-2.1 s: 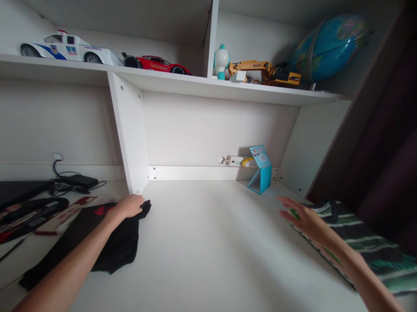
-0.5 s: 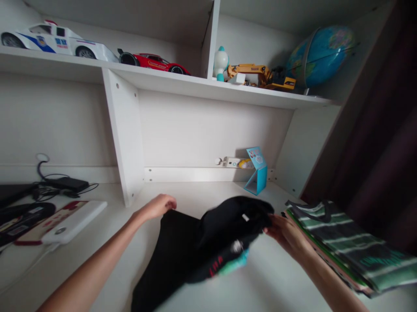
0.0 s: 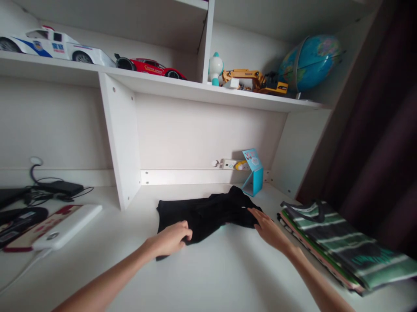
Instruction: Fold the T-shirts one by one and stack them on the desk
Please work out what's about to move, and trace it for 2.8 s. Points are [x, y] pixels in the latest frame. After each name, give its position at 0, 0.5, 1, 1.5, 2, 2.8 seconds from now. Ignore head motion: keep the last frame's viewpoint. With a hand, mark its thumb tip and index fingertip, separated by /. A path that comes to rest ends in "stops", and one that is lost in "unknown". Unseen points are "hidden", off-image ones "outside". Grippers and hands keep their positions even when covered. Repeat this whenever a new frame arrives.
black T-shirt with colorful cartoon print: [205, 217] [211, 221] [217, 238] [234, 185] [211, 244] [207, 239]
left hand: [184, 245]/[191, 244] [197, 233]/[208, 222] [173, 242]/[173, 238] [182, 157]/[187, 154] [161, 205]/[164, 203] unknown
right hand: [258, 223]/[249, 209] [258, 223]/[246, 212] [302, 264]/[295, 256] [320, 196]/[319, 190] unknown

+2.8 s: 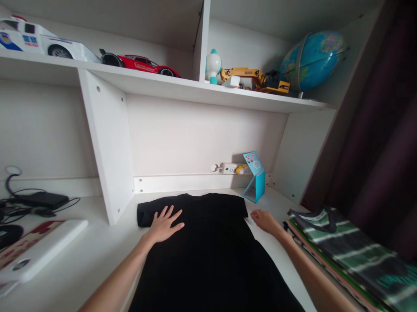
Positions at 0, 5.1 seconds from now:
black T-shirt with colorful cartoon print: [208, 256] [218, 268]
right hand: [248, 218]/[247, 221] [250, 215]/[253, 214]

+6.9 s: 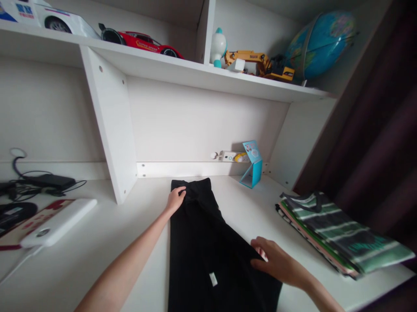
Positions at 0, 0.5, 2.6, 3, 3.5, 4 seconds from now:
black T-shirt with colorful cartoon print: [205, 250] [198, 243] [199, 227] [199, 227] [199, 220] [202, 222]
left hand: [185, 191]/[186, 188] [183, 195]/[181, 189] [191, 183]/[189, 179] [183, 190]/[182, 184] [185, 190]/[183, 183] [189, 191]/[188, 185]
right hand: [257, 260]/[255, 255] [233, 298]/[220, 288] unknown

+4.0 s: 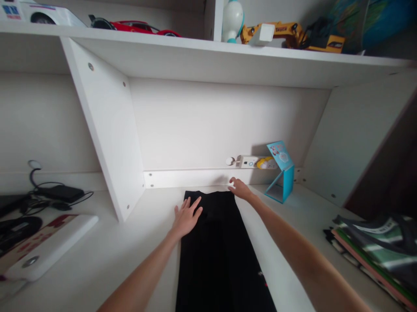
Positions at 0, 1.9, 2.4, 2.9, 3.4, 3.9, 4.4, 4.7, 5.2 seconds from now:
black T-shirt with colorful cartoon print: [218, 251] hidden hidden outside [222, 248] [222, 221] [239, 249] [239, 248] [217, 253]

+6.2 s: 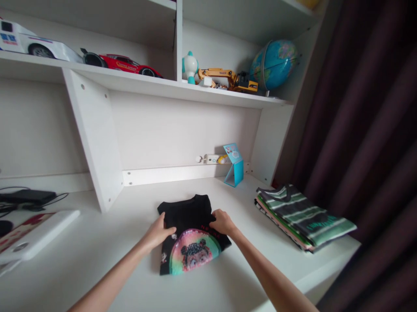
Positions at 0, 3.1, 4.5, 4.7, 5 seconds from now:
stack of folded T-shirts: [302, 217] [32, 289] [12, 253] stops
black T-shirt with white lettering: hidden [100, 243] [106, 228] stops
left hand: [174, 228]/[167, 213] [29, 301]/outside [91, 279]/[96, 268] [102, 277]/[107, 265] [106, 267]/[112, 255]
right hand: [214, 224]/[213, 219] [115, 212]/[130, 203] [132, 218]/[129, 218] [132, 215]/[135, 209] [127, 215]/[131, 212]

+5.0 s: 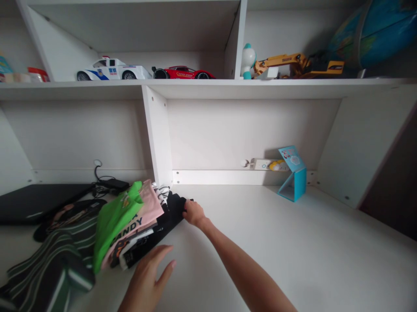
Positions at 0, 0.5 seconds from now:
black T-shirt with white lettering: [166, 218] [162, 168]
right hand: [181, 211]/[183, 208] [177, 119]/[177, 121]

